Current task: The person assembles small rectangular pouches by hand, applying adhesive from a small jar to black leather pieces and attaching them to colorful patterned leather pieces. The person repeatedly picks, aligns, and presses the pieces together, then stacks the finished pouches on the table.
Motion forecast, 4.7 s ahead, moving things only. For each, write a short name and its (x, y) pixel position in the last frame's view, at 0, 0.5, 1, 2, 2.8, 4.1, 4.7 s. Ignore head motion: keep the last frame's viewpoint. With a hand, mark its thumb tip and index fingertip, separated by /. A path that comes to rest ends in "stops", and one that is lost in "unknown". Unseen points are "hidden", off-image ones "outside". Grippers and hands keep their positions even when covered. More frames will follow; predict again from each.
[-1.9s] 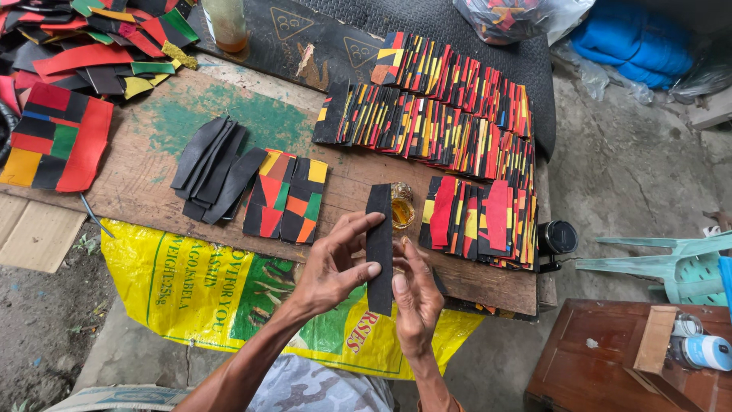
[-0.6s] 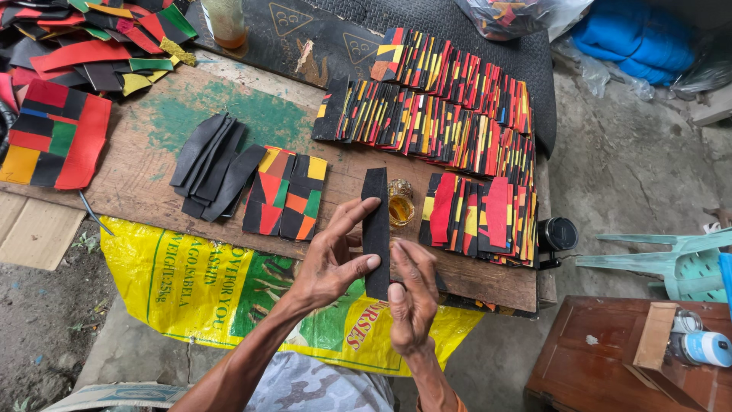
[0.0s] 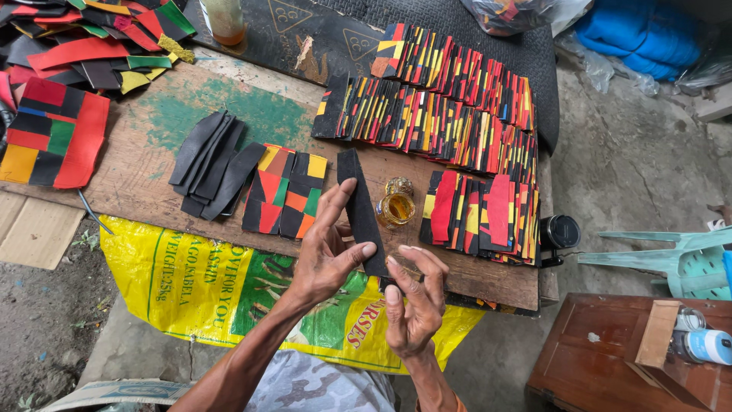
black leather strip: (361, 213) (360, 204) (357, 165) (399, 64) (394, 50) stops
red, yellow and black patchwork leather piece: (269, 189) (269, 189) (269, 189) (269, 189) (269, 189) (240, 164) (372, 281)
left hand: (376, 248)/(351, 179) (376, 243)/(350, 176) (373, 208)/(343, 150) (392, 76)/(400, 54) (242, 202)/(246, 174) (188, 124)/(151, 100) (382, 254)/(385, 225)
right hand: (392, 289)/(391, 265) (385, 277)/(388, 252) (387, 251)/(391, 226) (422, 258)/(400, 240) (400, 246)/(393, 233) (416, 255)/(425, 226) (405, 250)/(416, 223)

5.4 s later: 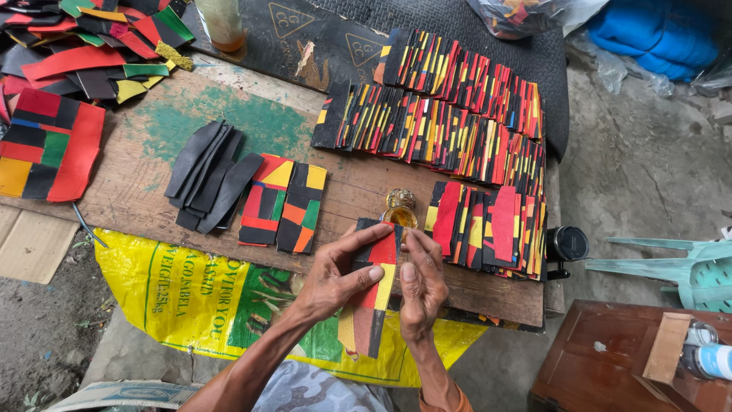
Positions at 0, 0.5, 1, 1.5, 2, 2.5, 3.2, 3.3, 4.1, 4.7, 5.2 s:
red, yellow and black patchwork leather piece: (369, 287) (368, 280) (371, 270) (371, 258) (370, 243) (366, 231) (360, 224) (362, 221) (387, 44) stops
left hand: (381, 274)/(386, 228) (380, 265)/(382, 220) (382, 267)/(384, 230) (383, 265)/(379, 210) (382, 260)/(380, 220) (382, 268)/(373, 208) (377, 258)/(365, 201) (379, 259)/(366, 202) (384, 70)/(389, 43) (382, 65)/(390, 37) (198, 134)/(199, 112)
right hand: (408, 267)/(407, 238) (404, 279)/(399, 257) (401, 275)/(406, 241) (398, 283)/(396, 254) (406, 290)/(406, 257) (400, 292)/(395, 259) (391, 287)/(389, 259) (389, 285)/(389, 254) (416, 253)/(400, 239) (417, 258)/(399, 243) (404, 248)/(396, 235)

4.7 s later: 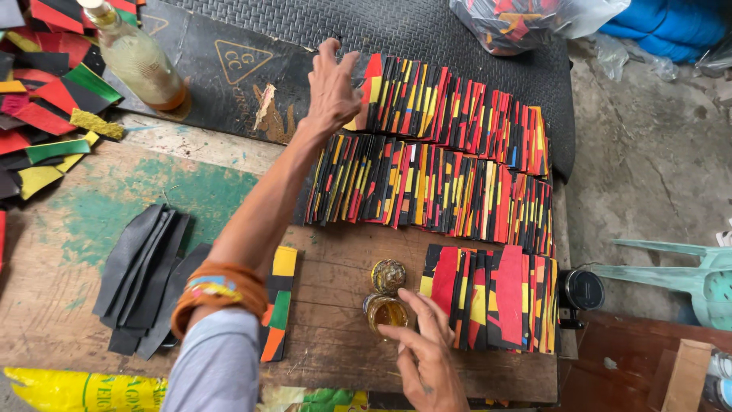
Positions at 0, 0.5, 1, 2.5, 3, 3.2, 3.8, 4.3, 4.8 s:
black leather strip: (174, 298) (174, 298) (153, 289) outside outside outside (356, 407) stops
left hand: (350, 92)/(356, 58) (99, 255)/(95, 230) (176, 282)/(161, 249) outside/(373, 372) outside/(372, 370) outside/(370, 368) (363, 409)/(366, 353) outside/(364, 361) outside/(360, 356)
right hand: (406, 347)/(383, 330) (389, 340)/(379, 323) (390, 368)/(376, 351) (391, 387)/(400, 352) (395, 404)/(393, 371) (394, 411)/(390, 375) outside/(398, 383) outside/(386, 388) outside/(380, 407)

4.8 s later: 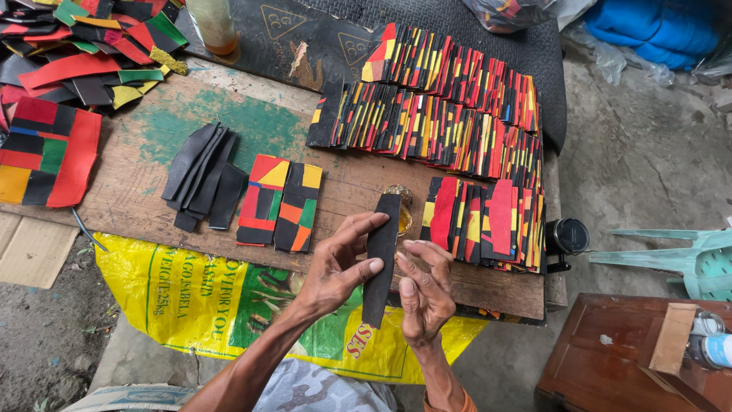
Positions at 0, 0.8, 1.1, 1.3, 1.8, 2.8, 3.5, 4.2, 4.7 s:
black leather strip: (380, 260) (384, 241) (378, 232) (384, 239) (373, 226) (362, 213) (374, 247) (385, 59) (389, 77)
left hand: (383, 266)/(386, 219) (382, 269)/(384, 227) (384, 267)/(382, 215) (387, 275)/(389, 220) (380, 261)/(374, 206) (377, 252)/(362, 194) (369, 266)/(377, 227) (383, 72)/(389, 46) (380, 90)/(385, 71)
right hand: (404, 278)/(399, 255) (403, 281)/(403, 245) (398, 281)/(396, 250) (400, 278)/(401, 241) (396, 288)/(392, 265) (395, 300)/(393, 268) (408, 265)/(417, 231) (422, 242)/(429, 217) (423, 236)/(419, 218)

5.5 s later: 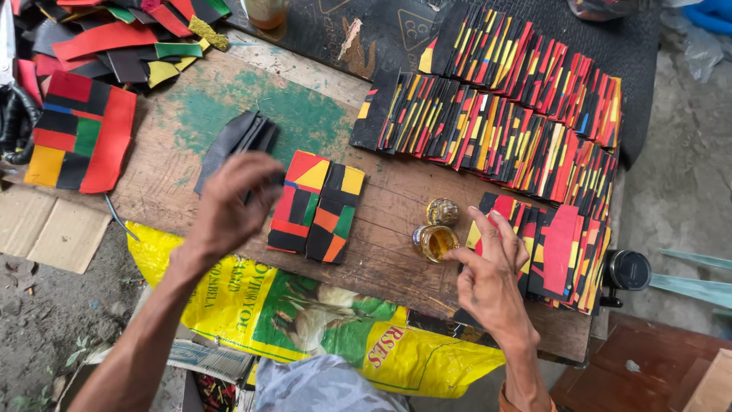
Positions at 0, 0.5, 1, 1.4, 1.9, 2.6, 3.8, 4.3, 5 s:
orange, yellow, green and black patchwork leather piece: (335, 213) (335, 213) (336, 212) (336, 212) (349, 292) (399, 327) (396, 303) (401, 305) (397, 297)
left hand: (278, 192)/(280, 167) (320, 266)/(327, 235) (325, 265)/(328, 248) (321, 255)/(328, 237) (355, 253)/(340, 203) (413, 328)/(419, 265) (410, 305)/(406, 240) (413, 305)/(409, 243) (411, 296)/(403, 232)
right hand: (471, 276)/(449, 259) (464, 270)/(444, 256) (466, 268)/(448, 258) (460, 270)/(441, 255) (465, 261)/(447, 254) (442, 297)/(451, 267) (428, 325)/(428, 301) (430, 317)/(436, 287) (425, 334)/(425, 303)

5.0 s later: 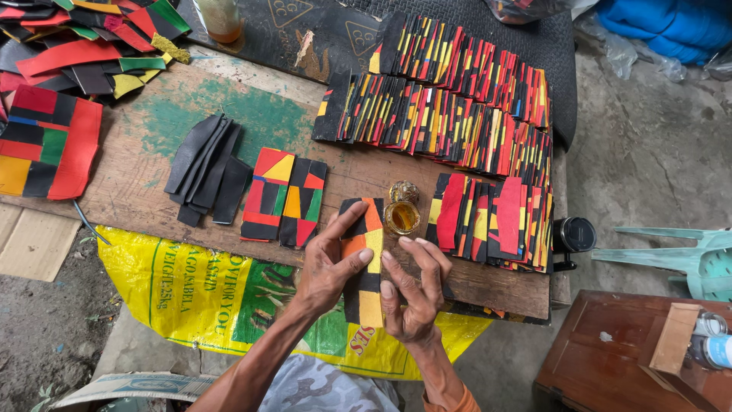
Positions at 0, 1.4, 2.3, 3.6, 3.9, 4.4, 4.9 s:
orange, yellow, green and black patchwork leather piece: (363, 261) (352, 247) (350, 221) (341, 213) (342, 213) (356, 249) (353, 239)
left hand: (373, 254)/(362, 203) (360, 267)/(361, 235) (366, 256)/(358, 206) (362, 251)/(346, 198) (358, 249)/(346, 201) (348, 263)/(367, 229) (342, 251)/(366, 220)
right hand: (388, 283)/(386, 257) (421, 243)/(400, 223) (377, 272)/(374, 244) (370, 283)/(372, 267) (370, 296)/(370, 273) (399, 239)/(402, 198) (447, 233)/(451, 208)

